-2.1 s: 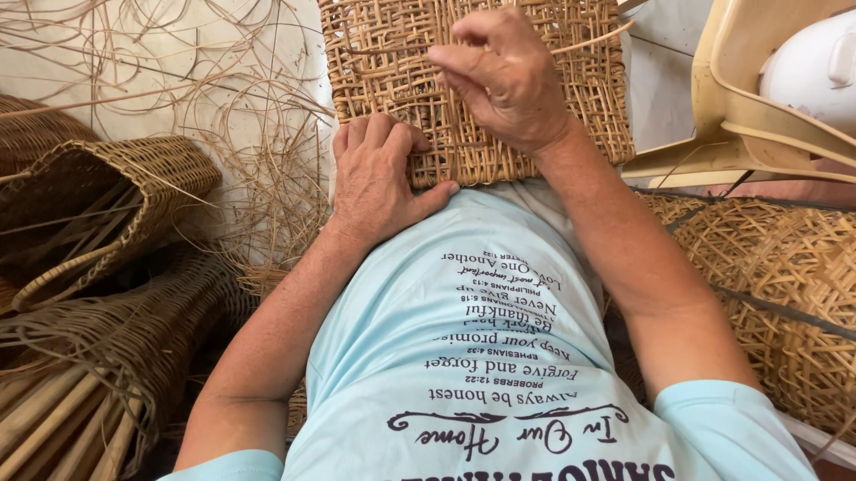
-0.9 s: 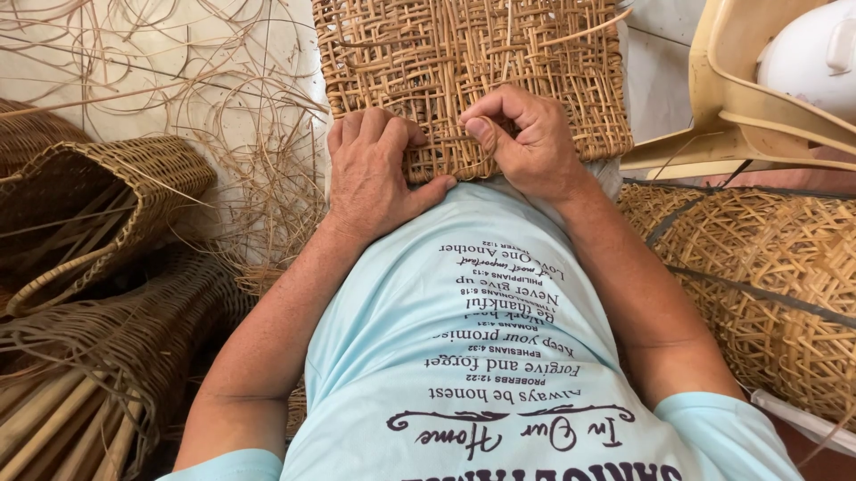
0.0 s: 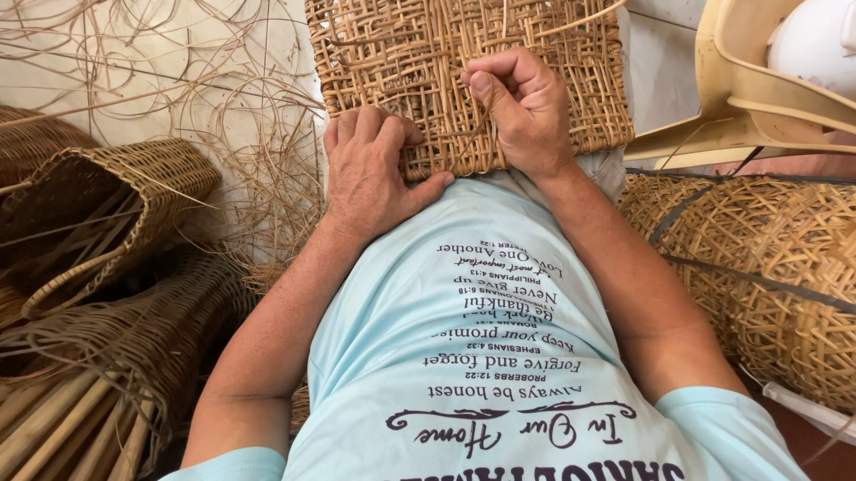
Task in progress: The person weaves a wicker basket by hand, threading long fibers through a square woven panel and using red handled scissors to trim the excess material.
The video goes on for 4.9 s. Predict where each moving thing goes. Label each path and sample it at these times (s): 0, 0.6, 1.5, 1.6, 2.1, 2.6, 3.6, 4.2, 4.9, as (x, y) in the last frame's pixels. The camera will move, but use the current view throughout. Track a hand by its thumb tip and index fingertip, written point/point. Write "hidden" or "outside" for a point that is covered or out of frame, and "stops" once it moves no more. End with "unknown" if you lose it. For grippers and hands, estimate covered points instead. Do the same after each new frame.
thin rattan weaving strand: (475, 96) (476, 94) (476, 135) (477, 139) (484, 140) (485, 134) (488, 124) stops
left hand: (453, 178)/(411, 142) (453, 177)/(408, 143) (452, 180)/(412, 146) (452, 180)/(411, 146) (452, 179)/(412, 146) (452, 179)/(413, 146) (452, 179)/(426, 133) (457, 185)/(431, 127) (456, 183)/(439, 132)
right hand: (473, 75)/(468, 71) (472, 76)/(468, 68) (469, 119)/(469, 127) (469, 126)/(471, 133) (457, 130)/(457, 129) (457, 120)/(458, 122) (472, 109)/(473, 119) stops

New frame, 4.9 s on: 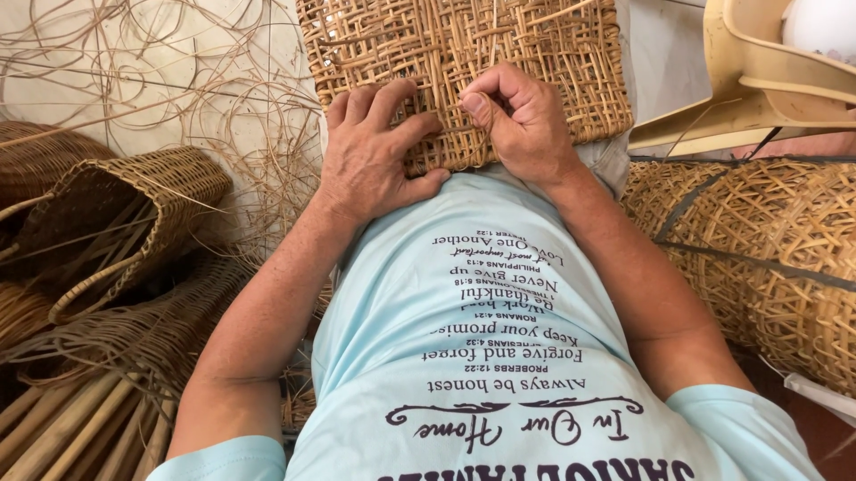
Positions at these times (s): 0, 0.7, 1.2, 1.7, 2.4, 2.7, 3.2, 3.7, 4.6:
thin rattan weaving strand: (479, 112) (483, 110) (484, 110) (487, 126) (489, 125) (490, 125) (503, 151) (499, 157) (494, 142)
left hand: (452, 176)/(434, 126) (455, 172)/(446, 144) (453, 174)/(431, 150) (455, 175)/(435, 148) (453, 170)/(431, 126) (458, 173)/(446, 128) (456, 174)/(426, 139) (458, 172)/(419, 142) (460, 175)/(443, 129)
right hand: (464, 98)/(468, 107) (470, 92)/(470, 104) (467, 97)/(470, 107) (459, 108)/(462, 115) (465, 105)/(470, 118) (465, 109)/(471, 119) (479, 134)/(478, 137) (469, 144)/(470, 141) (465, 124)/(467, 126)

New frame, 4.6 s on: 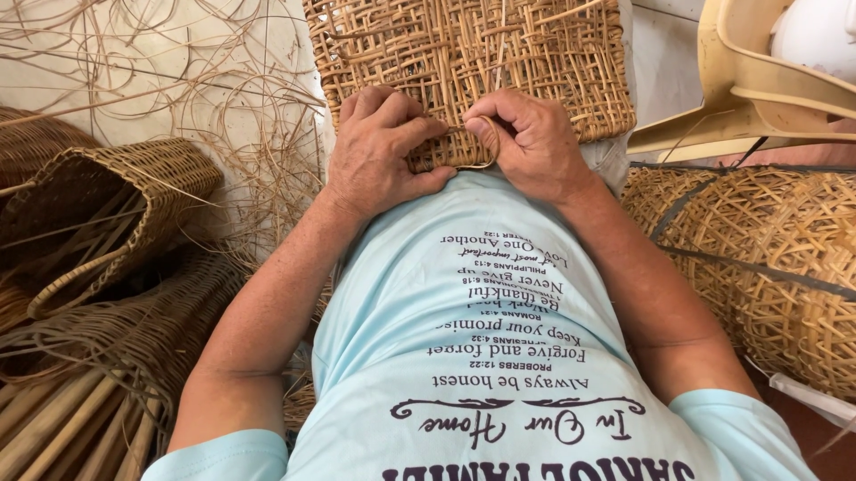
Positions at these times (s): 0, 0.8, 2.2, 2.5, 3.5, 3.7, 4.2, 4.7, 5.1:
thin rattan weaving strand: (495, 142) (497, 143) (495, 135) (497, 133) (471, 75) (467, 76) (484, 97) (477, 119) (476, 116)
left hand: (460, 173)/(445, 127) (456, 173)/(444, 125) (460, 174)/(431, 109) (455, 175)/(432, 111) (459, 174)/(430, 102) (459, 173)/(441, 130) (457, 171)/(462, 161) stops
right hand: (468, 122)/(469, 125) (466, 124)/(467, 129) (471, 115)/(473, 124) (473, 115)/(469, 118) (453, 49)/(452, 54) (449, 50)/(449, 55) (466, 75)/(460, 69) (452, 104)/(448, 96) (451, 99)/(451, 94)

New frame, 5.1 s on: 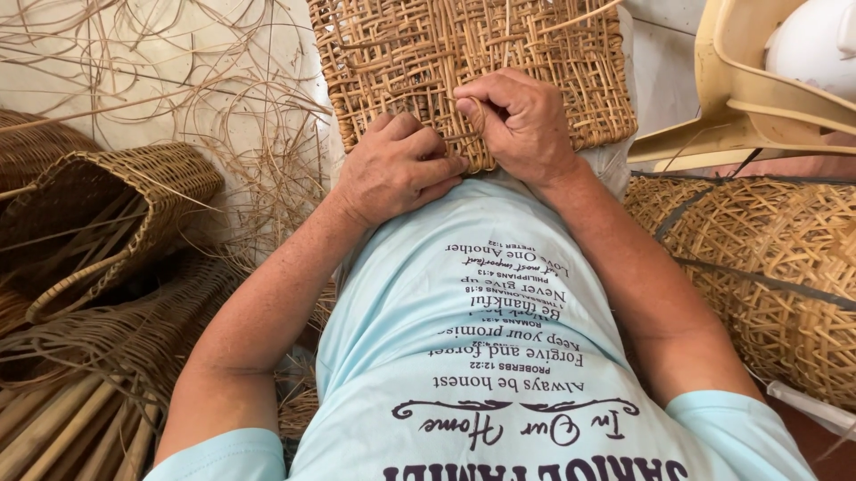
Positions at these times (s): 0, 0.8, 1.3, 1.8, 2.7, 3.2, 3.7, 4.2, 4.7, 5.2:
thin rattan weaving strand: (480, 118) (472, 106) (474, 102) (480, 113) (488, 123) (507, 154) (508, 169) (512, 173) (507, 171) (500, 168)
left hand: (462, 178)/(465, 163) (463, 178)/(464, 163) (463, 178)/(463, 163) (464, 179)/(461, 164) (464, 179)/(464, 164) (464, 177)/(457, 154) (465, 176)/(444, 138) (466, 172)/(440, 147) (463, 174)/(437, 146) (459, 175)/(432, 147)
right hand: (456, 101)/(456, 96) (448, 85)/(445, 78) (450, 83)/(447, 74) (454, 95)/(452, 87) (463, 105)/(465, 106) (482, 136)/(479, 136) (477, 148)/(478, 149) (478, 156)/(479, 157) (475, 153)/(474, 154) (470, 146)/(466, 146)

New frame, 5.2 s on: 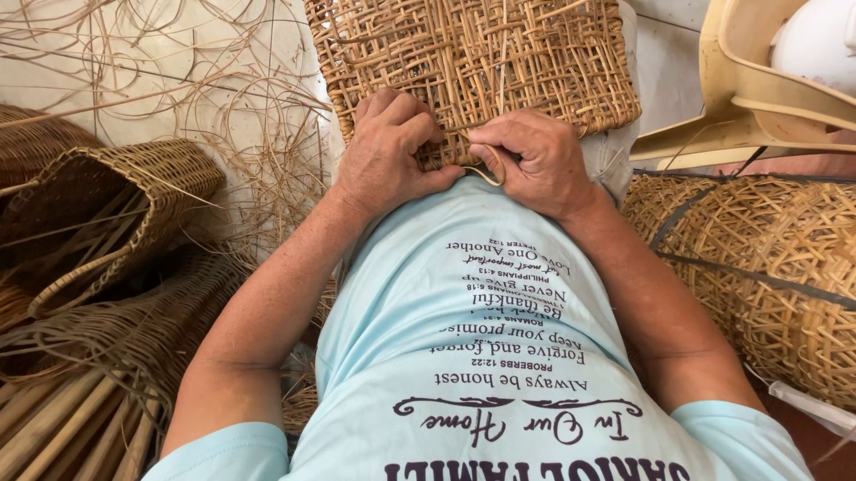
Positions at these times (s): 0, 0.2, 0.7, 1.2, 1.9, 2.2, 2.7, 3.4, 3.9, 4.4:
thin rattan weaving strand: (500, 164) (495, 174) (482, 175) (504, 164) (481, 162) (481, 165) (481, 164) (482, 162) (490, 157) (492, 159)
left hand: (460, 172)/(432, 143) (465, 170)/(431, 142) (464, 170)/(451, 117) (464, 172)/(440, 138) (458, 170)/(443, 104) (461, 171)/(443, 100) (459, 169)/(442, 105) stops
right hand: (471, 142)/(467, 142) (462, 158)/(463, 148) (456, 151)/(460, 150) (474, 144)/(472, 135) (453, 139)/(457, 132) (458, 139)/(460, 140) (463, 136)/(464, 141) (463, 136)/(463, 140) (475, 130)/(467, 131) (469, 132)/(465, 132)

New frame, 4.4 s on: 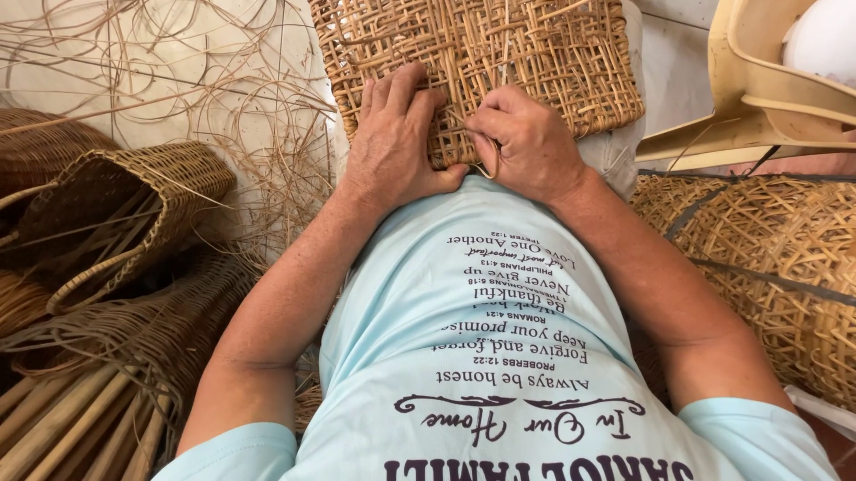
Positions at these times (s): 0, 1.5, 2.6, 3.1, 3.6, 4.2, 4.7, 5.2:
square woven wicker panel: (473, 67) (475, 68) (462, 51) (460, 87) (463, 84) (475, 70) (473, 66) (474, 106)
thin rattan weaving strand: (496, 155) (492, 158) (494, 156) (446, 88) (447, 85) (453, 96) (451, 88) (443, 91)
left hand: (463, 168)/(441, 99) (459, 174)/(441, 101) (460, 177)/(442, 102) (459, 176)/(433, 112) (462, 178)/(451, 121) (458, 175)/(453, 123) (460, 173)/(445, 122) (459, 173)/(434, 121)
right hand: (473, 128)/(469, 128) (463, 135)/(466, 130) (447, 109)/(455, 110) (432, 24)/(435, 38) outside/(458, 37) (479, 132)/(468, 134) (494, 115)/(481, 116) (427, 57)/(438, 71)

